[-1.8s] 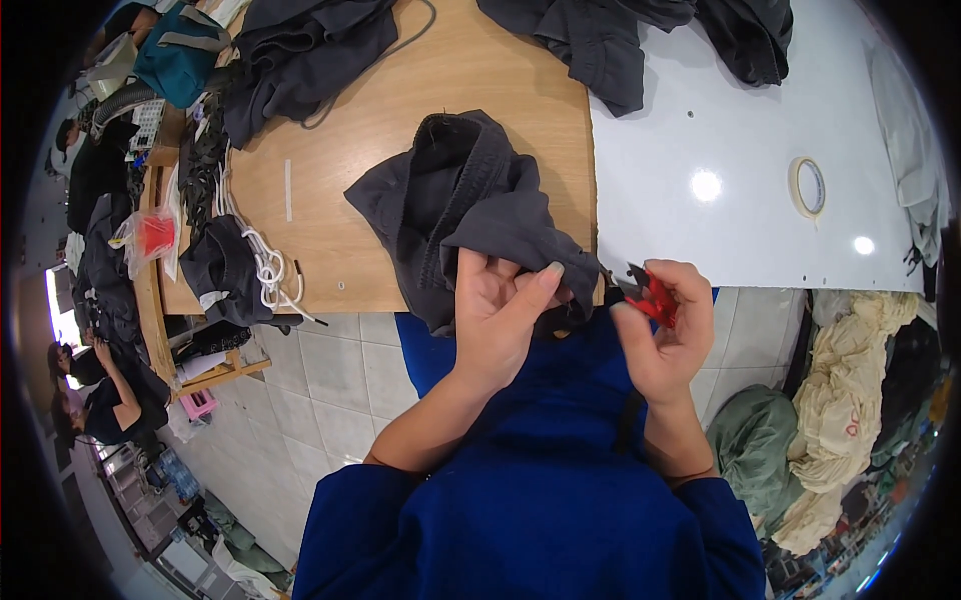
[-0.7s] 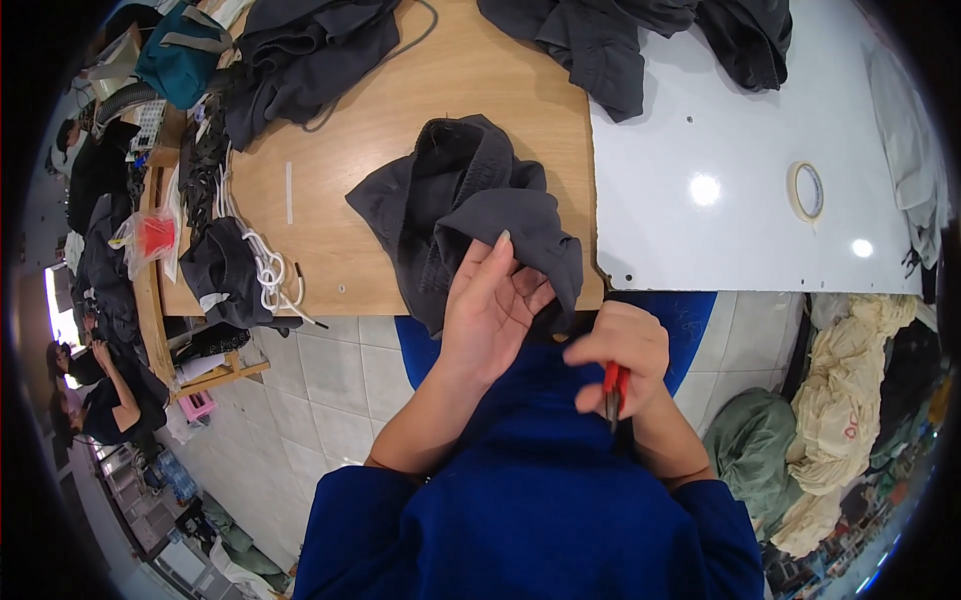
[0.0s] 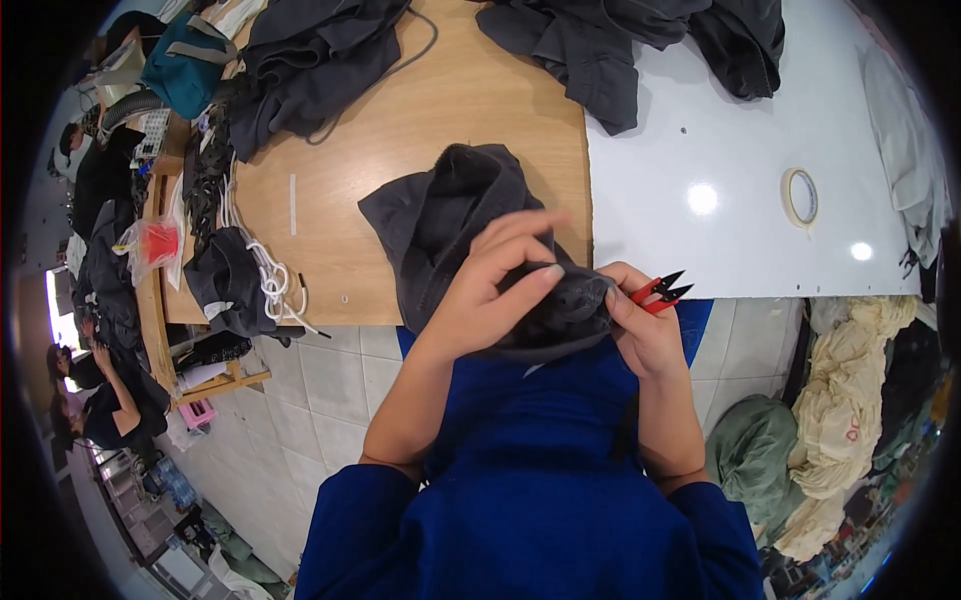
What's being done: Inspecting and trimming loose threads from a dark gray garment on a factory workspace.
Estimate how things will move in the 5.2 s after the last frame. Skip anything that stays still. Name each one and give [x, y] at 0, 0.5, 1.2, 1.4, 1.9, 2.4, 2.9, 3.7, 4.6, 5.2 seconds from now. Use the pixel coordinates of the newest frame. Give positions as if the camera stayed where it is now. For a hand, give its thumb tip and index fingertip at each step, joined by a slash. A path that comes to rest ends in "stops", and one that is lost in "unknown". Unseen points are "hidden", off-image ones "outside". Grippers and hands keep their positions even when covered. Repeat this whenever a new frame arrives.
red thread snips: [656, 294] [637, 299] [676, 259] [633, 323] [610, 327] stops
left hand: [550, 272]/[547, 273] [553, 269]/[536, 276] [539, 271]/[551, 257] [539, 275]/[552, 255] [547, 282]/[555, 251] [546, 284]/[557, 253] [546, 285]/[556, 250] [550, 290]/[560, 256] [553, 290]/[563, 250] [553, 290]/[566, 249]
right hand: [608, 288]/[587, 286] [587, 290]/[594, 246] [659, 265]/[654, 251] [610, 335]/[615, 295] [596, 341]/[598, 299] stops

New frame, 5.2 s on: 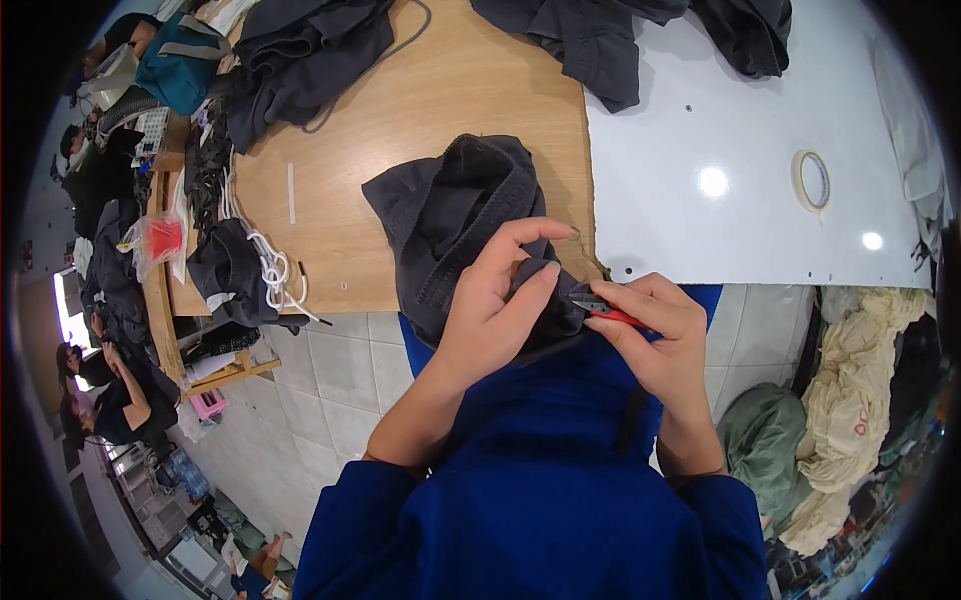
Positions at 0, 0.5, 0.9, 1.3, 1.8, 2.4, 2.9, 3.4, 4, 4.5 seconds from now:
dark gray garment: [467, 228] [468, 228] [467, 228] [473, 239] [480, 238] [494, 249] [494, 249] [488, 248] [527, 236] [527, 232]
red thread snips: [607, 312] [616, 304] [702, 254] [620, 301] [719, 258] [721, 263] [623, 315] [512, 345] [693, 247] [690, 246]
left hand: [549, 275]/[562, 232] [557, 279]/[570, 236] [538, 268]/[547, 223] [512, 250]/[519, 205] [502, 237]/[506, 192] [383, 203]/[396, 185] [338, 219]/[358, 211] [402, 225]/[378, 197] [410, 209]/[419, 233] [402, 202]/[412, 221]
right hand: [597, 324]/[600, 284] [585, 305]/[591, 286] [685, 260]/[705, 216] [582, 318]/[594, 261] [689, 249]/[681, 248] [696, 247]/[687, 220] [589, 314]/[569, 284] [512, 350]/[495, 323] [697, 217]/[664, 198] [694, 217]/[663, 199]

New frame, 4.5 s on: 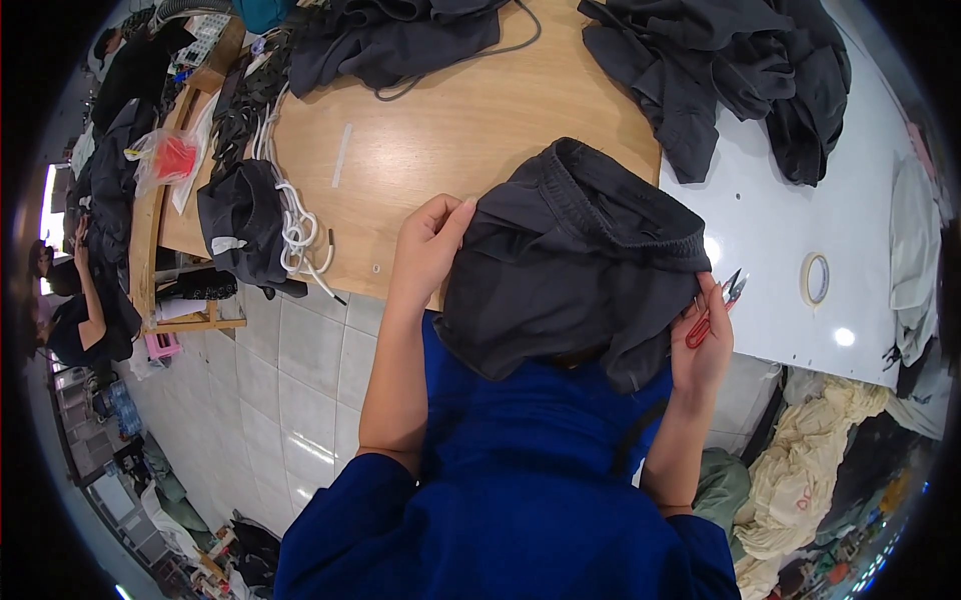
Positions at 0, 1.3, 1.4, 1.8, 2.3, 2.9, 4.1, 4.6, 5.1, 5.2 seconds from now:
dark gray garment: [571, 265] [558, 243] [558, 245] [562, 252] [560, 252] [561, 256] [561, 267] stops
red thread snips: [712, 313] [638, 291] [646, 298] [642, 301] [639, 301] [627, 297] [629, 314] [641, 292] [625, 299] [621, 299]
left hand: [469, 202]/[471, 224] [589, 252]/[603, 259] [593, 260]/[606, 262] [599, 278]/[608, 268] [573, 260]/[586, 246] [581, 273]/[583, 247] [579, 301]/[574, 253] [548, 262]/[572, 240] [576, 289]/[574, 255] [578, 291]/[573, 254]
right hand: [721, 290]/[699, 268] [628, 295]/[644, 262] [630, 297]/[646, 267] [625, 301]/[645, 276] [626, 301]/[630, 280] [620, 308]/[634, 281] [628, 320]/[631, 301] [645, 304]/[645, 279] [617, 312]/[629, 280] [613, 310]/[623, 280]

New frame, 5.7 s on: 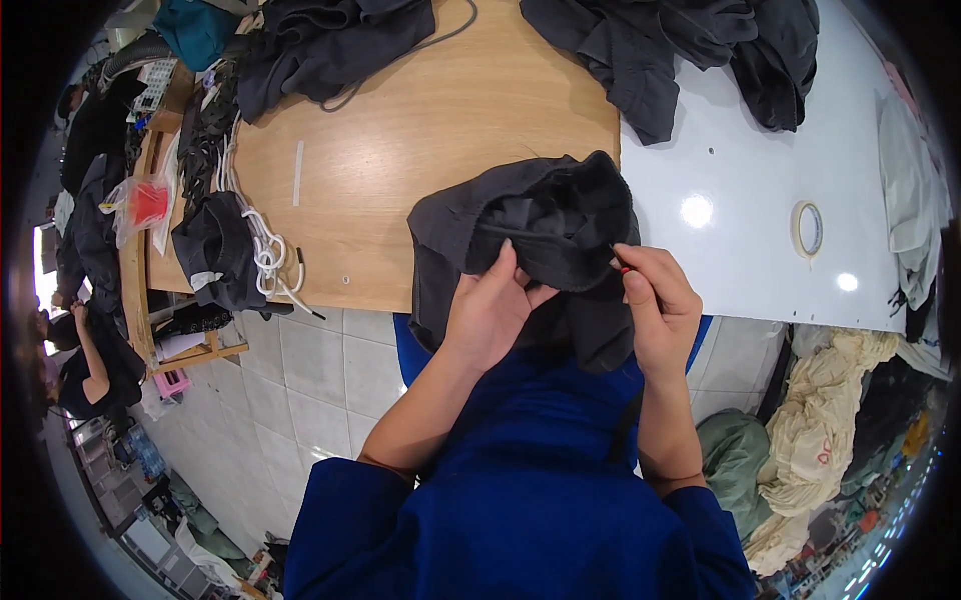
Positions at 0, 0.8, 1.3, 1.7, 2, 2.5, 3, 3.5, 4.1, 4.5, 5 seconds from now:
dark gray garment: [526, 249] [523, 247] [522, 247] [525, 252] [530, 257] [531, 258] [533, 256] [534, 264] stops
red thread snips: [620, 265] [602, 279] [595, 285] [639, 286] [702, 276] [635, 295] [645, 309] [616, 291] [625, 291] stops
left hand: [516, 247]/[532, 223] [535, 258]/[534, 230] [535, 257]/[536, 229] [544, 264]/[537, 235] [549, 275]/[542, 241] [558, 283]/[542, 241] [548, 269]/[537, 235] [552, 279]/[540, 241] [555, 281]/[541, 240] stops
right hand: [618, 278]/[614, 253] [594, 287]/[605, 258] [590, 290]/[597, 263] [598, 298]/[621, 264] [664, 258]/[659, 261] [598, 287]/[607, 269] [610, 328]/[640, 274] [612, 305]/[622, 269] [618, 304]/[629, 270] unknown

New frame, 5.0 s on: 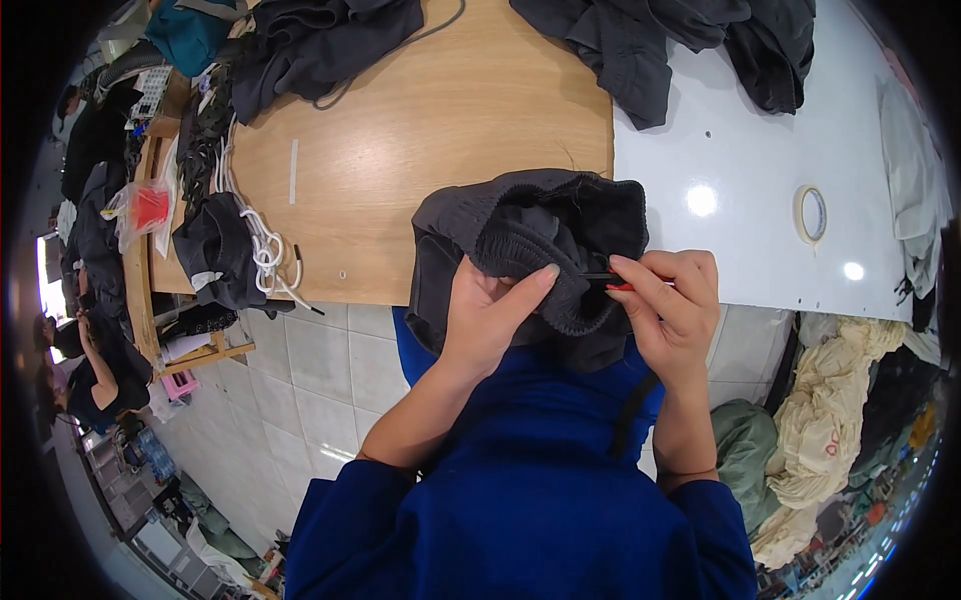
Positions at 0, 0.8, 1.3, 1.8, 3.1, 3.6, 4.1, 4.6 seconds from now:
red thread snips: [619, 280] [636, 287] [671, 305] [729, 266] [613, 295] [611, 289] [587, 341] [573, 369]
left hand: [549, 276]/[536, 233] [551, 282]/[543, 229] [551, 286]/[531, 229] [537, 257]/[533, 222] unknown
right hand: [614, 295]/[620, 260] [605, 291]/[614, 248] [630, 295]/[633, 287] [724, 278]/[733, 240] [608, 305]/[621, 264] [610, 302]/[621, 267] [574, 306]/[577, 280] [541, 349]/[549, 303]

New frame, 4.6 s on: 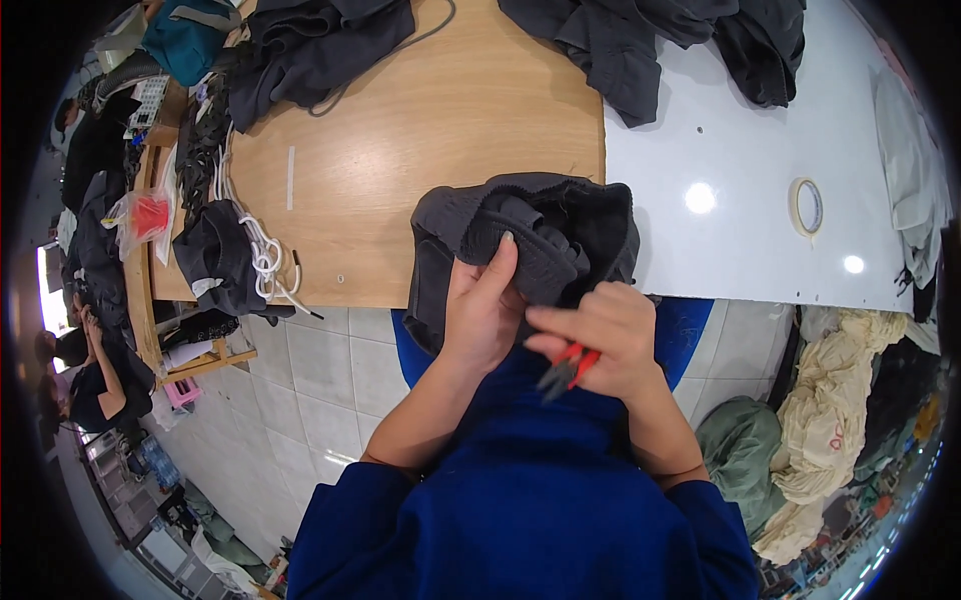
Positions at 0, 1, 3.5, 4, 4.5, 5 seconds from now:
dark gray garment: [524, 252] [558, 239] [526, 235] [526, 235] [526, 235] [502, 227]
red thread snips: [569, 366] [743, 347] [698, 232] [699, 177] [634, 296] [595, 208]
left hand: [505, 240]/[516, 213] [402, 287]/[434, 214] unknown
right hand: [537, 347]/[543, 301] [704, 263]/[710, 244] [683, 217]/[677, 202] [668, 170]/[671, 152] [632, 272]/[623, 249] [590, 213]/[577, 170]

